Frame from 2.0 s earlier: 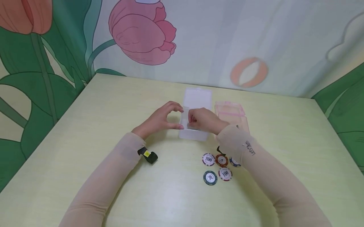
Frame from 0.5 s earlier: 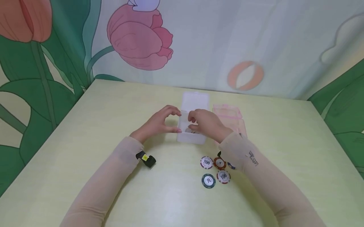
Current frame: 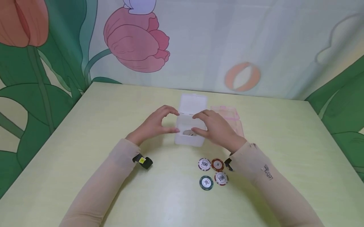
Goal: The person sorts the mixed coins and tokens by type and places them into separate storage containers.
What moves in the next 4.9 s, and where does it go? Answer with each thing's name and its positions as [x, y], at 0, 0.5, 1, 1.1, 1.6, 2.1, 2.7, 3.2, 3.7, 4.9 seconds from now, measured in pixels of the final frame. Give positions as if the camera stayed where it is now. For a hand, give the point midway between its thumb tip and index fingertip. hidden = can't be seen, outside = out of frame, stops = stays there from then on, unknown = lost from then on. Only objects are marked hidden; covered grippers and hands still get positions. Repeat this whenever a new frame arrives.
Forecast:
white and purple 500 poker chip: [204, 165] [204, 165] [204, 165] [204, 165] [204, 165] [204, 165] [203, 166] [205, 163] [214, 147] [223, 130]
left hand: [179, 122] [191, 130] [205, 148] [206, 151] [206, 159] [204, 162] [203, 163] [205, 160] [213, 145] [220, 129]
right hand: [192, 123] [208, 122] [227, 124] [228, 125] [233, 128] stops

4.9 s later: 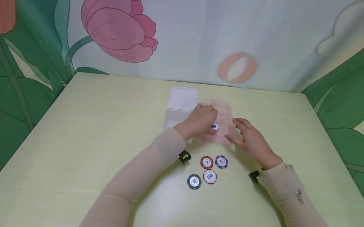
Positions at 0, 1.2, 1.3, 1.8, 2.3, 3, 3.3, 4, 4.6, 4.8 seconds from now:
green poker chip: [195, 182] [195, 182] [195, 182] [195, 182] [195, 182] [195, 182] [195, 178] [202, 156] [209, 133] [210, 129]
left hand: [212, 125] [208, 143] [204, 151] [198, 171] unknown

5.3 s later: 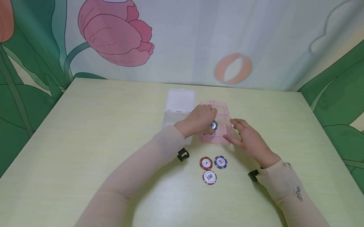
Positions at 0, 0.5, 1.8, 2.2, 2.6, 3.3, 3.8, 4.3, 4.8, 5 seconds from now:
left hand: [210, 124] [211, 124] [209, 136] [207, 149] [206, 156] [204, 158] [204, 159] [202, 159] [204, 158] [205, 157]

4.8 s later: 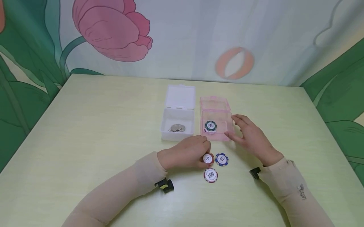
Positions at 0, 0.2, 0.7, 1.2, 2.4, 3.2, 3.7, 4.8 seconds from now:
red 5 poker chip: [208, 159] [208, 158] [212, 155] [213, 143] [214, 124] [212, 125] stops
left hand: [205, 156] [205, 155] [209, 153] [209, 141] [211, 121] [210, 119] [210, 124] [210, 163]

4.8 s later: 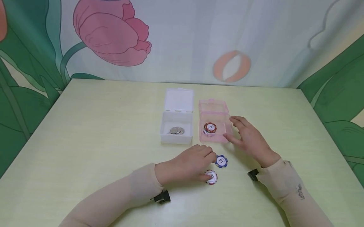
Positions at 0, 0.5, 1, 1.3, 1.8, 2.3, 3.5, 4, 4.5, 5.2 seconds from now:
white and red 100 poker chip: [211, 177] [211, 177] [211, 178] [210, 178] [210, 177] [211, 172] [209, 135] [212, 125] hidden hidden
left hand: [209, 165] [208, 173] [208, 173] [208, 173] [208, 172] [209, 168] [207, 134] [209, 124] stops

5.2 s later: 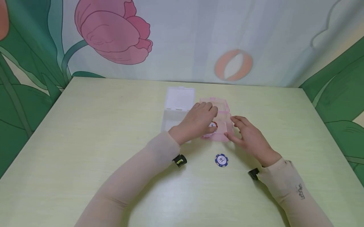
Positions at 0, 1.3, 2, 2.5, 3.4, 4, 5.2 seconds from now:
blue 10 poker chip: [221, 160] [221, 160] [221, 160] [222, 160] [222, 160] [225, 158] [217, 125]
left hand: [211, 121] [215, 142] [220, 151] [220, 156] [219, 156] [222, 154] [214, 125]

